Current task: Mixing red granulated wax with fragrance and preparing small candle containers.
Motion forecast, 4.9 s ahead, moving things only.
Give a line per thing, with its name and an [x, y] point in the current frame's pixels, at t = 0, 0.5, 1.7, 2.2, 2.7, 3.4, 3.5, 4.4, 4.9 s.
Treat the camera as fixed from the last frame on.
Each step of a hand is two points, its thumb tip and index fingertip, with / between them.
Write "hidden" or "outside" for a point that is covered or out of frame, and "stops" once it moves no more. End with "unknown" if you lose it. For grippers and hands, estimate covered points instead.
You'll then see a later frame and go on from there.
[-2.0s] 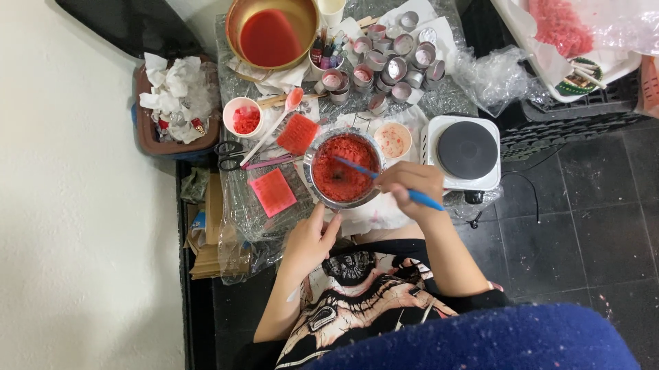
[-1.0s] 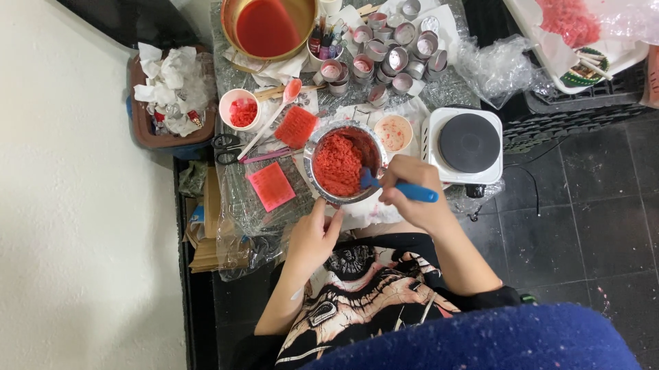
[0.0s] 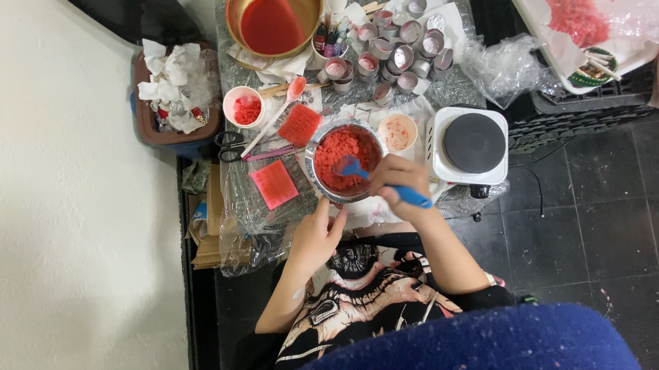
blue silicone spatula: [383, 183] [380, 184] [385, 188] [403, 169] [404, 176] [396, 174] [404, 169] [388, 174] [380, 190]
right hand: [376, 193]/[373, 190] [382, 188]/[381, 190] [392, 179]/[388, 190] [404, 176]/[405, 177] [415, 160]/[402, 173] [389, 170]/[385, 182] [417, 151]/[403, 172] [391, 160]/[381, 175] [395, 175]/[381, 190]

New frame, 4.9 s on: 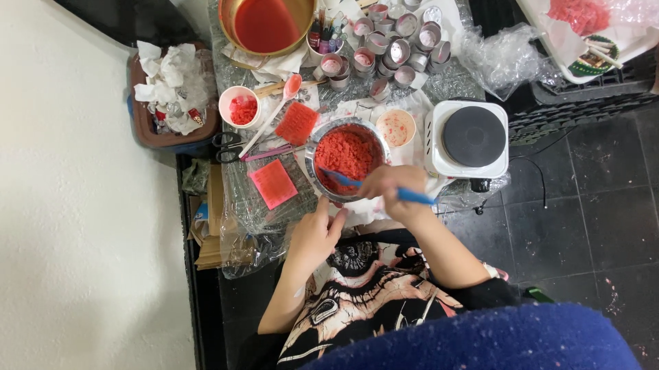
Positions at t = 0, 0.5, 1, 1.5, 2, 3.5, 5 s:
blue silicone spatula: [377, 188] [408, 174] [402, 173] [385, 166] [391, 166] [388, 197] [434, 159]
steel melting pot of red wax granules: [347, 159] [346, 160] [332, 154] [311, 160] [302, 159] [291, 158] [334, 117]
left hand: [346, 212]/[335, 202] [345, 215]/[341, 207] [335, 211]/[329, 203] [319, 216]/[312, 204] [311, 213]/[303, 205] [302, 210]/[290, 200] [316, 155]/[321, 156]
right hand: [392, 173]/[379, 188] [415, 171]/[399, 184] [414, 168]/[395, 174] [419, 153]/[397, 164] [421, 152]/[405, 162] [392, 203]/[385, 205] [487, 161]/[453, 165]

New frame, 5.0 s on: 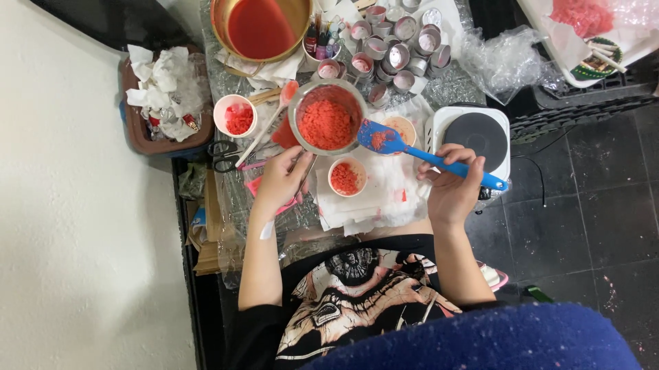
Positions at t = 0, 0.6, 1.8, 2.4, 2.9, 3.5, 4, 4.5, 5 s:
blue silicone spatula: [430, 158] [408, 149] [332, 149] [291, 161] [295, 136] [235, 152] [228, 161] [243, 151] [307, 144]
steel melting pot of red wax granules: [327, 117] [342, 120] [328, 98] stops
small metal scraping knife: hidden hidden hidden hidden hidden hidden hidden [296, 135] [365, 151]
left hand: [310, 156]/[316, 155] [328, 168]/[325, 160] [276, 164]/[283, 164] [291, 165]/[293, 167] [295, 151]/[286, 144] [232, 167]/[227, 165] [226, 177]/[222, 176] [239, 168]/[236, 165] [298, 158]/[296, 152]
right hand: [484, 160]/[450, 163] [439, 149]/[421, 152] [331, 199]/[325, 168] [278, 216]/[270, 178] [352, 159]/[352, 150] [287, 161]/[289, 155] [292, 141]/[291, 141] [317, 138]/[313, 128] [374, 156]/[369, 145]

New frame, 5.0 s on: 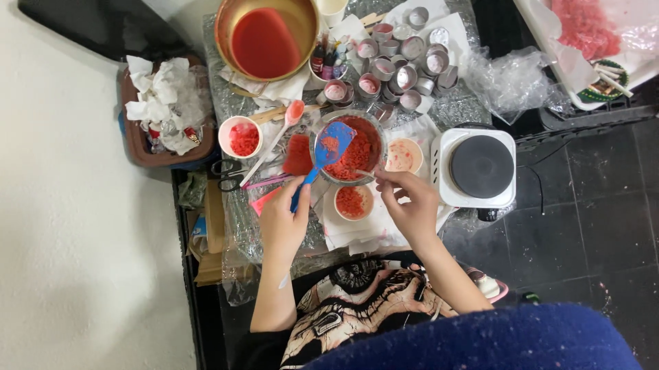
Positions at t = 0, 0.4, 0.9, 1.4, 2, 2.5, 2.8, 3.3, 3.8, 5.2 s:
blue silicone spatula: [315, 170] [324, 171] [329, 177] [331, 179] [335, 182] [333, 183] [337, 190] [330, 191] [317, 187] [321, 188]
small metal scraping knife: [375, 177] [357, 181] [365, 177] [362, 183] [354, 180] [355, 190] [357, 179] [351, 186] [360, 170] [343, 190]
left hand: [307, 186]/[304, 178] [315, 189]/[314, 181] [328, 205]/[331, 194] [329, 206]/[331, 195] [339, 206]/[332, 198] [335, 208]/[332, 203] [336, 215]/[333, 210] [330, 215]/[326, 211] [320, 211]/[319, 207] [320, 213]/[325, 203]
right hand: [384, 182]/[380, 171] [372, 195]/[373, 183] [376, 191]/[373, 176] [371, 194]/[370, 185] [361, 196]/[368, 196] [362, 199]/[369, 194] [363, 190]/[370, 188] [356, 195]/[362, 190] [367, 180]/[373, 179] [352, 197]/[356, 192]

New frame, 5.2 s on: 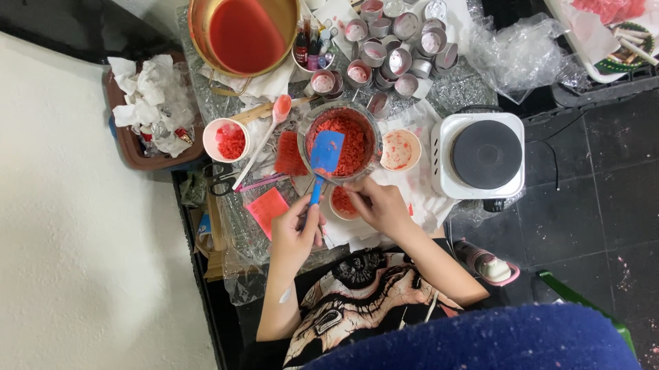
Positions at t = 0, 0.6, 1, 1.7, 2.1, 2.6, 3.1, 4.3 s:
blue silicone spatula: [318, 182] [327, 185] [322, 182] [327, 181] [328, 179] [325, 178] [317, 179] [331, 163]
small metal scraping knife: [341, 183] [363, 150] [364, 154] [359, 162] [352, 156] [344, 167] [355, 155] [344, 179]
left hand: [318, 209]/[322, 197] [323, 209]/[321, 191] [318, 207]/[312, 188] [322, 202]/[315, 192] [323, 202]/[316, 193] [321, 201]/[313, 191] [315, 202]/[307, 192] [330, 183]/[320, 184]
right hand: [351, 190]/[354, 185] [369, 163]/[374, 161] [371, 166]/[375, 163] [366, 171]/[369, 167] [360, 167]/[363, 163] [350, 174]/[354, 168] [360, 168]/[364, 164] [352, 186]/[354, 181]

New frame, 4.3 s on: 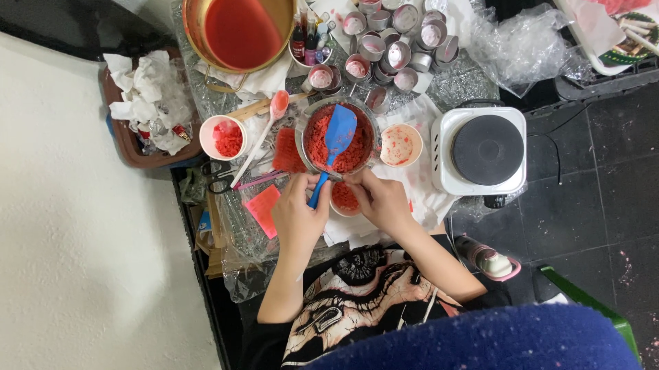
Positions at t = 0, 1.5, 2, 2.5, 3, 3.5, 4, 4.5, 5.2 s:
blue silicone spatula: [329, 161] [330, 161] [328, 164] [329, 156] [330, 158] [329, 163] [324, 170] stops
small metal scraping knife: [343, 178] [346, 152] [357, 148] [342, 172] [347, 162] [354, 133] [344, 167] [345, 163] [355, 155]
left hand: [329, 182]/[318, 184] [329, 185]/[318, 185] [327, 189]/[323, 186] [324, 178]/[330, 174] [325, 183]/[332, 178] [325, 187]/[330, 181] [317, 178]/[331, 189] [312, 173]/[326, 187] [314, 170]/[340, 185]
right hand: [351, 185]/[353, 180] [354, 161]/[359, 160] [368, 157]/[372, 157] [350, 179]/[353, 176] [360, 166]/[365, 164] [361, 145]/[364, 142] [356, 174]/[358, 172] [353, 172]/[355, 168] [367, 164]/[370, 162]

